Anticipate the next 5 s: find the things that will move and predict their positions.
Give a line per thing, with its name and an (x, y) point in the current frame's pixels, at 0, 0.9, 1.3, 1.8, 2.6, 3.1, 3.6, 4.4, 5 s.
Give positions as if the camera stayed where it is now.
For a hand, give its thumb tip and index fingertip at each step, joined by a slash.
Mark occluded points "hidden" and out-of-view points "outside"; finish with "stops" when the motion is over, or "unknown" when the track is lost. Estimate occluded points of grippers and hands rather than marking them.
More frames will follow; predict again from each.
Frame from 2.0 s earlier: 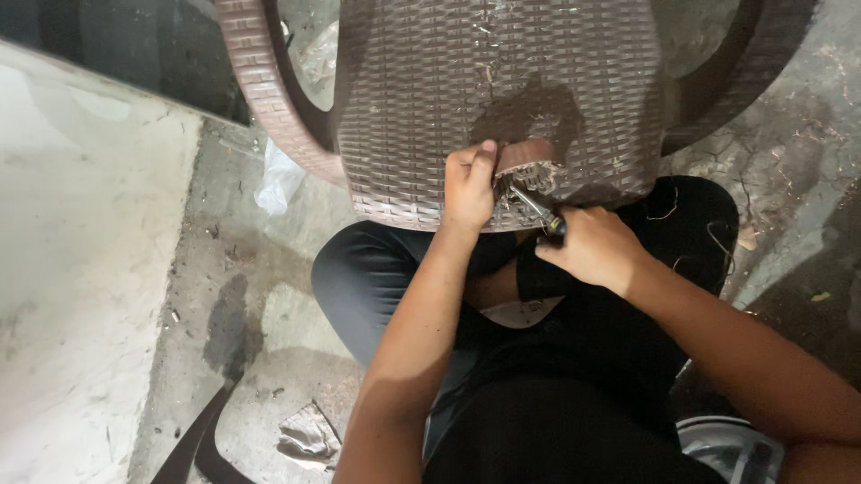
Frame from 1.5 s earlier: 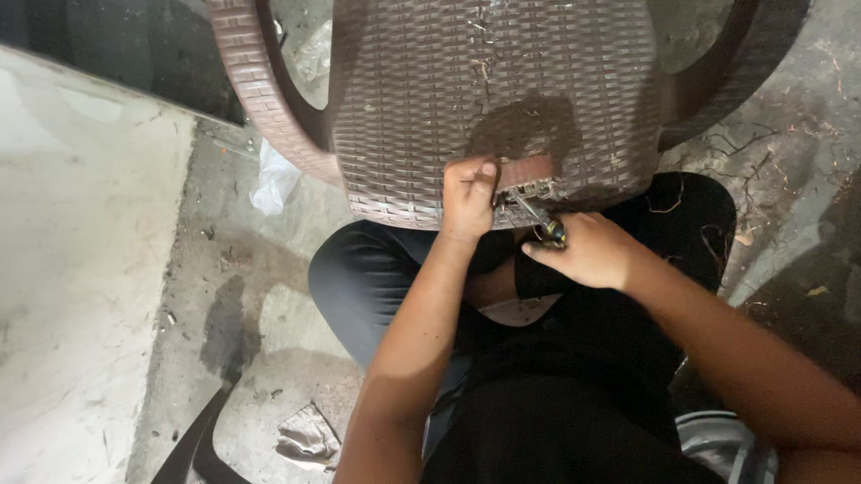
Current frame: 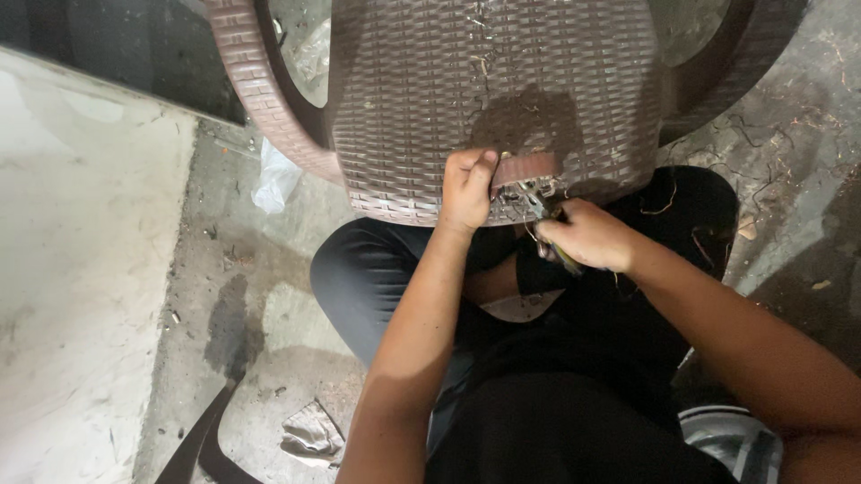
left hand: (492, 152)/(488, 185) (487, 155)/(485, 182) (485, 157)/(482, 184) (494, 172)/(488, 183) (489, 157)/(483, 187) (485, 145)/(484, 181) stops
right hand: (539, 229)/(539, 240) (528, 225)/(528, 239) (530, 247)/(542, 232) (541, 240)/(523, 233) (528, 252)/(532, 252) (521, 250)/(530, 230) (521, 251)/(539, 224) (523, 241)/(527, 244) (564, 221)/(528, 237)

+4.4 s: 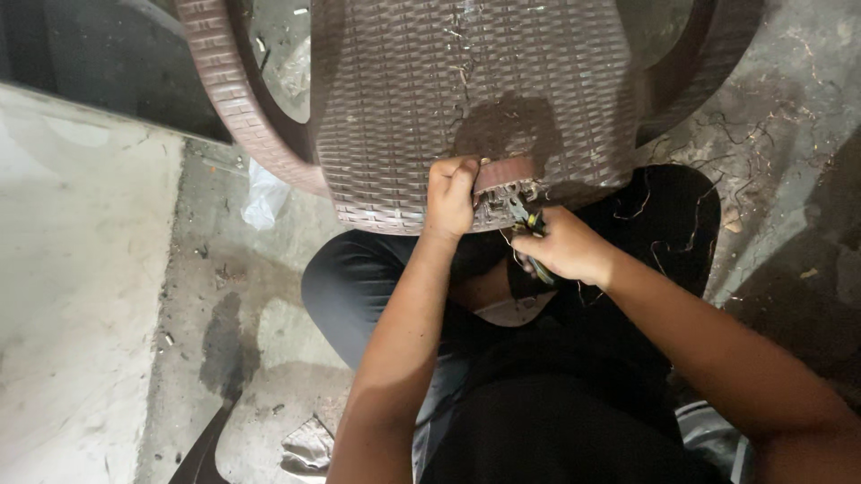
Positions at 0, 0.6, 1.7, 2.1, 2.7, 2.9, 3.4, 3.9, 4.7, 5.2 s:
rusty motor stator with copper windings: (503, 181) (504, 176) (509, 180) (514, 170) (513, 168) (507, 169) (501, 181) (508, 192) (507, 201) (480, 176)
pliers with yellow and grey handles: (526, 222) (539, 223) (527, 216) (533, 210) (533, 209) (527, 210) (517, 218) (506, 227) (492, 231) (485, 218)
left hand: (472, 162)/(472, 191) (472, 156)/(473, 190) (486, 152)/(475, 185) (496, 138)/(487, 177) (485, 138)/(489, 173) (479, 142)/(476, 179) (482, 160)/(473, 189) (498, 171)/(484, 197) (496, 169)/(481, 201) (437, 143)/(441, 190)
right hand: (515, 245)/(518, 248) (554, 223)/(520, 241) (514, 243)/(521, 245) (519, 238)/(533, 242) (524, 241)/(543, 216) (520, 241)/(538, 222) (521, 219)/(503, 233) (513, 232)/(490, 240) (495, 234)/(475, 241) (485, 226)/(476, 242)

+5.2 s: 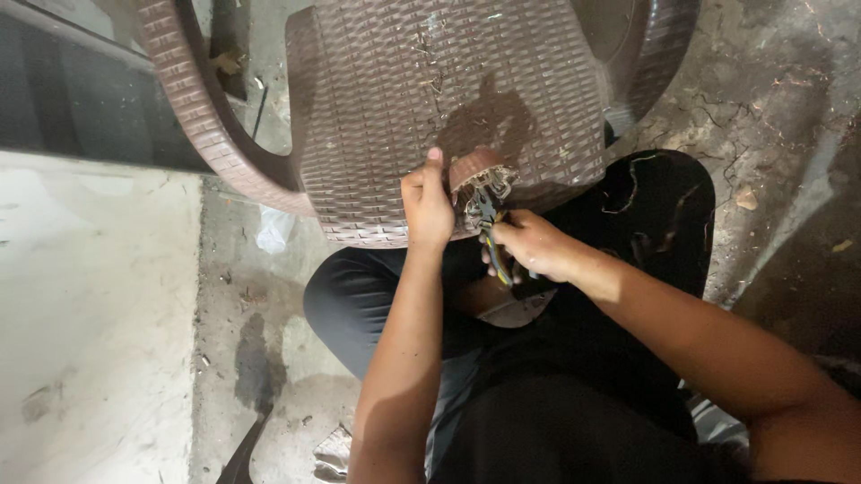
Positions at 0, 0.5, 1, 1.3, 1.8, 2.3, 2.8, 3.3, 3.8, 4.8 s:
rusty motor stator with copper windings: (479, 179) (491, 169) (496, 180) (494, 179) (488, 174) (490, 182) (492, 179) (494, 183) (491, 175) (502, 160)
pliers with yellow and grey handles: (490, 219) (514, 215) (511, 222) (517, 216) (524, 217) (519, 220) (525, 220) (529, 225) (528, 219) (539, 210)
left hand: (432, 152)/(442, 197) (458, 138)/(458, 181) (466, 157)/(465, 194) (464, 157)/(461, 195) (451, 144)/(457, 185) (455, 163)/(462, 197) (448, 158)/(461, 193) (452, 169)/(462, 202) (447, 159)/(458, 194) (457, 148)/(477, 161)
right hand: (489, 228)/(483, 245) (505, 248)/(524, 225) (519, 221)/(501, 241) (514, 237)/(509, 237) (516, 245)/(525, 228) (527, 228)/(509, 243) (517, 249)/(525, 223) (523, 250)/(519, 246) (519, 246)/(520, 246) (526, 238)/(534, 211)

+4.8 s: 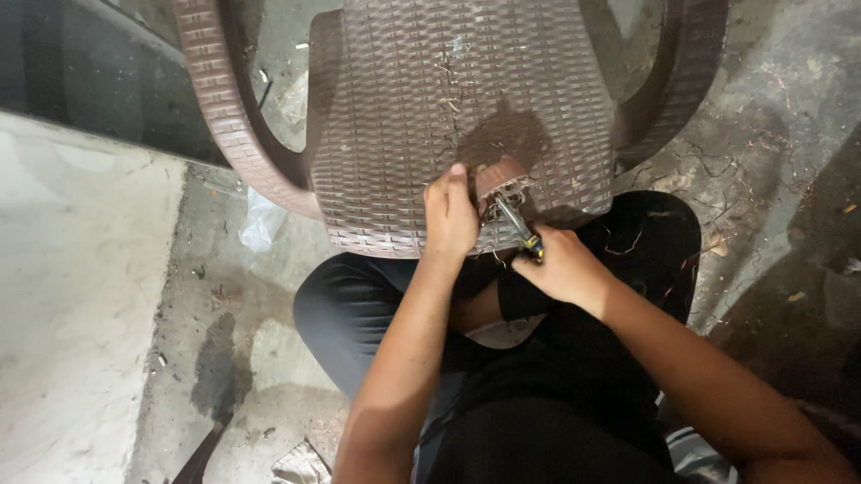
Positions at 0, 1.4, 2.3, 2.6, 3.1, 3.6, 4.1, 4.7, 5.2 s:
pliers with yellow and grey handles: (527, 237) (522, 245) (525, 239) (519, 231) (512, 225) (534, 244) (529, 236) (520, 230) (521, 227)
left hand: (457, 167)/(474, 183) (477, 166)/(473, 198) (480, 166)/(479, 199) (481, 169)/(471, 199) (483, 167)/(478, 200) (472, 158)/(476, 191) (466, 162)/(468, 193) (471, 162)/(472, 192) (468, 173)/(477, 179)
right hand: (513, 262)/(522, 237) (525, 262)/(510, 263) (522, 249)/(505, 249) (521, 238)/(492, 244) (511, 228)/(504, 243) (527, 268)/(536, 255) (533, 254)/(515, 251) (512, 246)/(518, 242) (517, 242)/(520, 244)

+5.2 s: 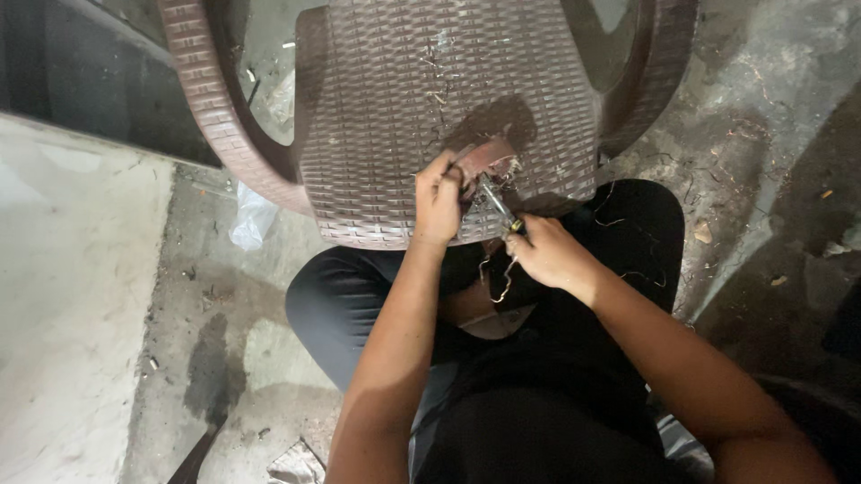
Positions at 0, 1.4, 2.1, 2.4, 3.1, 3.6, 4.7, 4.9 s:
rusty motor stator with copper windings: (486, 165) (480, 172) (481, 169) (483, 175) (485, 179) (484, 182) (492, 183) (492, 184)
left hand: (457, 168)/(466, 174) (445, 156)/(451, 183) (453, 157)/(459, 181) (453, 162)/(457, 191) (451, 166)/(454, 189) (452, 169)/(447, 197) (456, 170)/(455, 198) (456, 170)/(457, 199)
right hand: (508, 236)/(511, 238) (511, 237)/(501, 246) (500, 231)/(508, 231) (502, 237)/(509, 239) (504, 227)/(495, 243) (498, 238)/(502, 235) (509, 246)/(527, 242) (523, 259)/(537, 260)

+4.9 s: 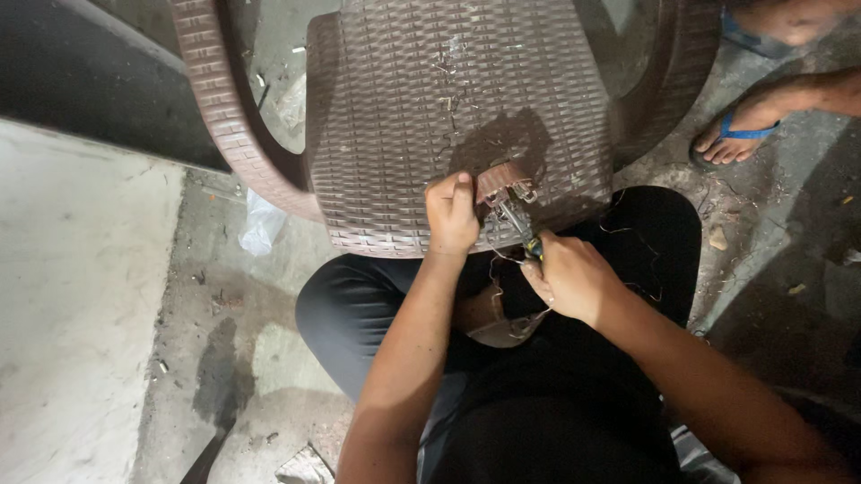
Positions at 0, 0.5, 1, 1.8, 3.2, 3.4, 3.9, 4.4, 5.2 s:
rusty motor stator with copper windings: (502, 188) (519, 172) (507, 185) (510, 185) (504, 176) (506, 178) (504, 179) (500, 177) (497, 177)
pliers with yellow and grey handles: (529, 239) (549, 232) (535, 231) (523, 225) (527, 229) (522, 233) (515, 232) (526, 245) (511, 234)
left hand: (465, 175)/(466, 203) (496, 169)/(498, 185) (492, 167)/(479, 192) (490, 172)/(476, 193) (481, 151)/(489, 172) (484, 158)/(480, 184) (481, 161)/(476, 188) (478, 161)/(470, 189) (472, 163)/(467, 190)
right hand: (533, 265)/(547, 266) (549, 246)/(544, 250) (540, 244)/(524, 250) (530, 235)/(499, 247) (520, 248)/(527, 235) (517, 247)/(509, 254) (515, 242)/(508, 254) (522, 259)/(525, 253) (513, 251)/(498, 254)

